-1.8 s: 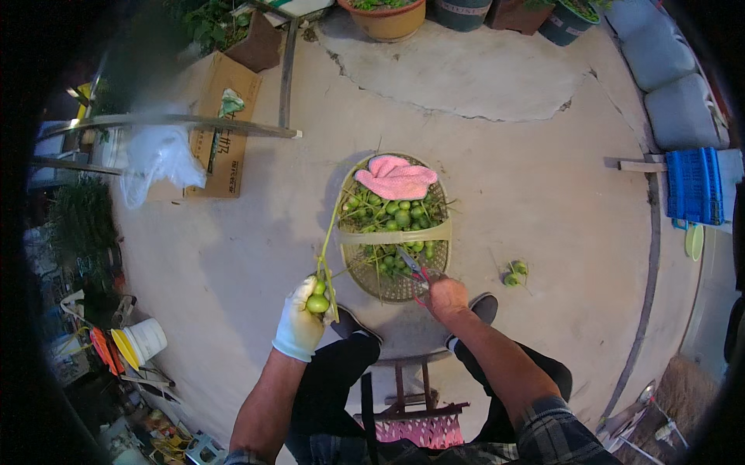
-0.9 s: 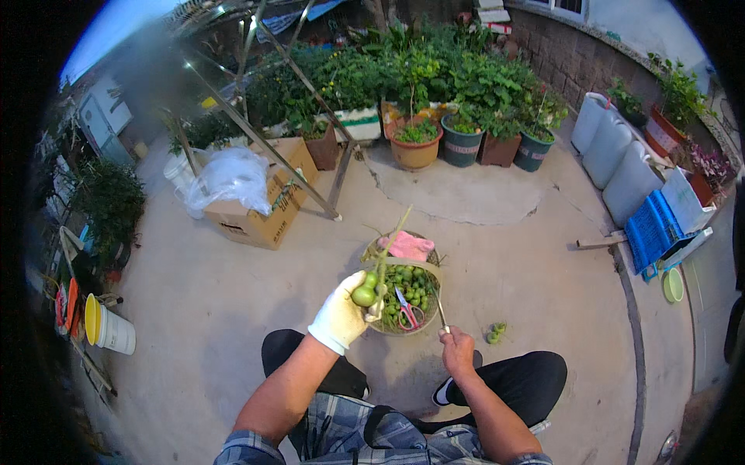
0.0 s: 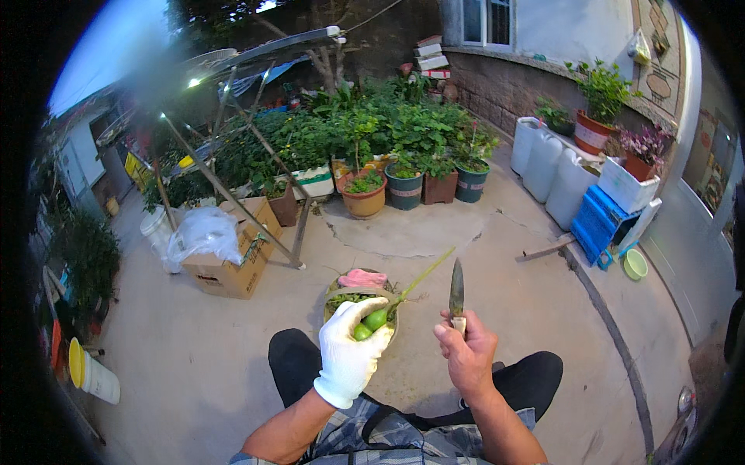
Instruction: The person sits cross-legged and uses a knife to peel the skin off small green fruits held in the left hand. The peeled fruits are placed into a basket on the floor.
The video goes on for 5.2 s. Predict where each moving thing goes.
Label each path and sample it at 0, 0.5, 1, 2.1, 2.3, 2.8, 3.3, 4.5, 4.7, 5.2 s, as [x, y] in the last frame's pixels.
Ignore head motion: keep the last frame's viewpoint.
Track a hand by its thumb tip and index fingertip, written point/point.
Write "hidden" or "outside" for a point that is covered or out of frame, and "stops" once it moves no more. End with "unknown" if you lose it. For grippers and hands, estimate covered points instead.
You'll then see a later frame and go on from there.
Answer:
small green gourd with long stem: [370, 325] [399, 341] [407, 351] [383, 353] [374, 349] [370, 331] [382, 339] [388, 353] [382, 346] [382, 350]
small knife with pale handle: [456, 298] [457, 286] [447, 282] [466, 296] [477, 294] [458, 348] [420, 329] [387, 355] [382, 362] [392, 342]
left hand: [387, 331]/[383, 304] [412, 346]/[408, 320] [407, 356]/[403, 330] [381, 340]/[394, 334] [368, 335]/[386, 328] [370, 339]/[377, 310] [390, 355]/[383, 320] [391, 367]/[387, 337] [389, 362]/[383, 331] [391, 366]/[380, 333]
right hand: [438, 326]/[440, 318] [433, 317]/[433, 320] [425, 313]/[427, 315] [441, 322]/[446, 320] [453, 318]/[458, 319] [451, 367]/[459, 368] [433, 349]/[434, 336] [397, 364]/[421, 356] [392, 372]/[417, 362] [394, 359]/[419, 350]

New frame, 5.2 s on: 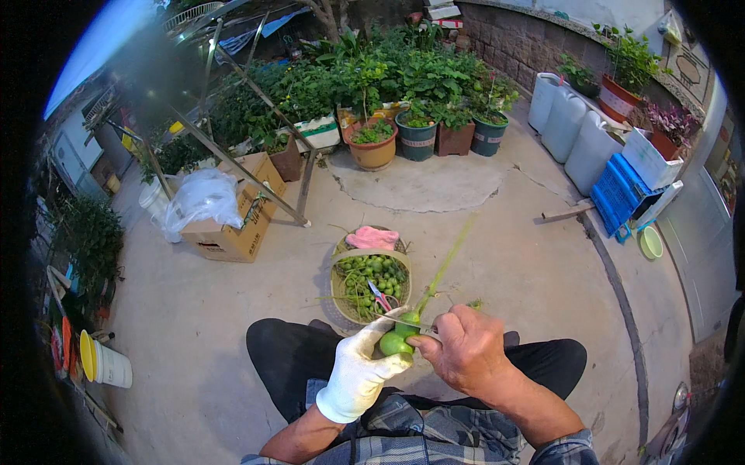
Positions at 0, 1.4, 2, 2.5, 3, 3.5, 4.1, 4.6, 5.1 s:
small green gourd with long stem: [400, 335] [395, 335] [388, 334] [381, 327] [381, 324] [379, 323] [376, 320] [376, 320] [379, 314]
small knife with pale handle: [413, 325] [391, 338] [397, 323] [389, 309] [395, 304] [393, 305] [379, 307] [375, 327] [375, 318]
left hand: [413, 358]/[398, 311] [384, 339]/[398, 320] [389, 339]/[391, 311] [388, 335]/[385, 307] [389, 334]/[385, 303] [387, 327]/[386, 306] [382, 326]/[383, 307] stops
right hand: [414, 346]/[446, 337] [403, 347]/[435, 338] [409, 342]/[435, 334] [408, 335]/[429, 329] [403, 335]/[426, 313] [406, 331]/[428, 324] [409, 330]/[410, 310] [402, 342]/[415, 342] [410, 336]/[416, 333]

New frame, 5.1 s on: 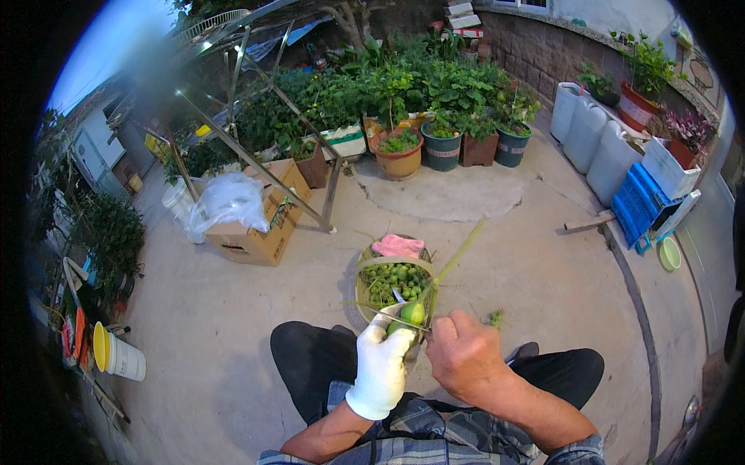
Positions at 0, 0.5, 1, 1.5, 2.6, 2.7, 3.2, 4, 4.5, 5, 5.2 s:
small green gourd with long stem: [407, 319] [412, 320] [415, 326] [413, 327] [410, 328] [411, 329] [426, 337] [424, 335] [421, 334] stops
small knife with pale handle: [404, 322] [424, 324] [430, 311] [416, 335] [472, 313] [472, 319] [441, 318] [428, 336] [413, 338] [424, 326] [416, 336]
left hand: [409, 325]/[414, 308] [397, 320]/[415, 305] [421, 336]/[421, 321] [419, 336]/[416, 318] [404, 331]/[417, 317] [406, 331]/[421, 318] [423, 340]/[431, 330] [425, 341]/[427, 335] [430, 340]/[427, 333] [426, 339]/[423, 330] [423, 336]/[420, 327]
right hand: [437, 340]/[443, 337] [464, 338]/[461, 321] [455, 336]/[462, 324] [441, 357]/[452, 356] [484, 342]/[494, 340] [482, 346]/[494, 344] [464, 340]/[473, 333] [455, 347]/[466, 345] [454, 351]/[459, 349] stops

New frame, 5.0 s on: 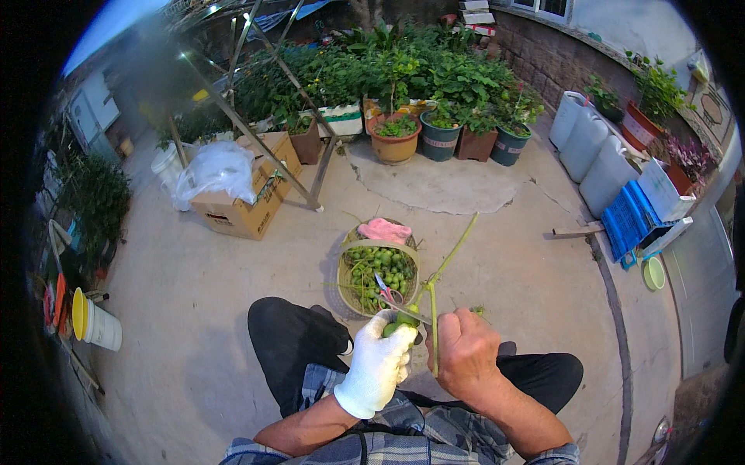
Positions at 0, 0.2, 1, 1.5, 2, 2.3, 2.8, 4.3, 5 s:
small knife with pale handle: [410, 314] [400, 324] [404, 321] [418, 307] [411, 328] [416, 310] [418, 309] [420, 310] [399, 326]
right hand: [433, 341]/[444, 338] [436, 343]/[442, 342] [435, 342]/[440, 340] [429, 331]/[448, 322] [423, 344]/[444, 339] [439, 331]/[448, 329] [439, 332]/[449, 331] [440, 330]/[449, 329] [427, 343]/[435, 341]

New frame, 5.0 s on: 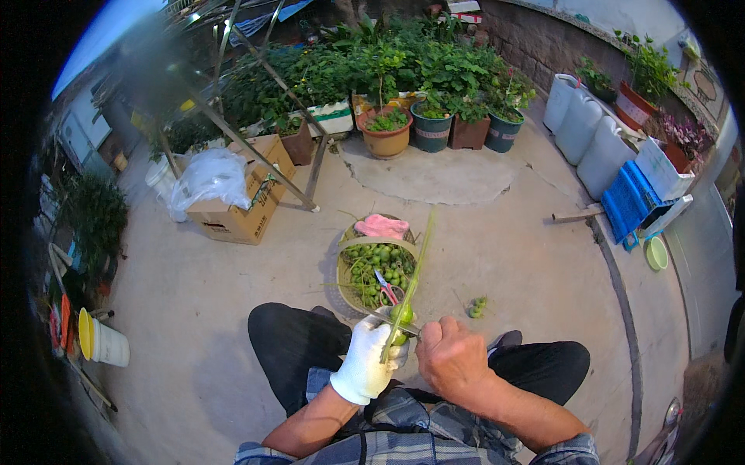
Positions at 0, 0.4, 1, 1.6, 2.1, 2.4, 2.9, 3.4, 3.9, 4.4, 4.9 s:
small knife with pale handle: [398, 324] [410, 305] [400, 319] [417, 302] [403, 316] [396, 320] [404, 323] [422, 307] [427, 309] [408, 327] [409, 329]
right hand: [428, 340]/[436, 338] [436, 328]/[444, 325] [430, 335]/[436, 333] [444, 323]/[450, 317] [435, 337]/[441, 331] [431, 340]/[436, 336] [431, 338]/[440, 335] [451, 330]/[456, 325] [456, 332]/[461, 327] [436, 347]/[442, 343] [437, 349]/[442, 345]

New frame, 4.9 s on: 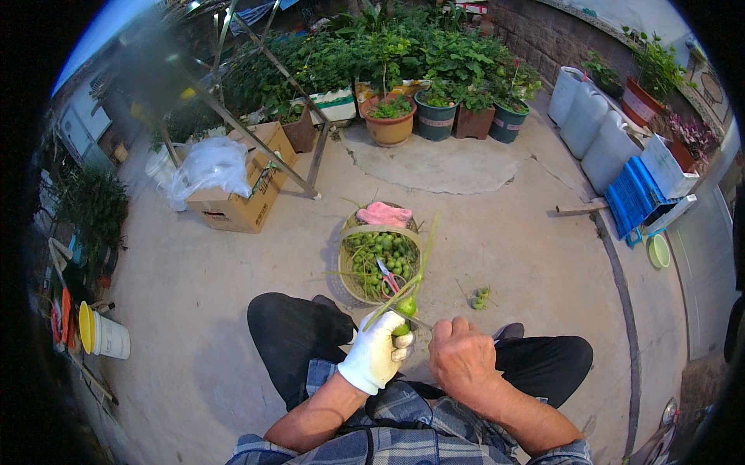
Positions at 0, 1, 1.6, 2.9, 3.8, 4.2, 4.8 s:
small knife with pale handle: [413, 321] [437, 313] [428, 325] [446, 304] [427, 326] [425, 324] [439, 309]
right hand: [441, 342]/[446, 338] [463, 340]/[470, 334] [457, 346]/[464, 342] [466, 326]/[477, 326] [452, 345]/[461, 343] [453, 343]/[462, 341] [457, 338]/[466, 334]

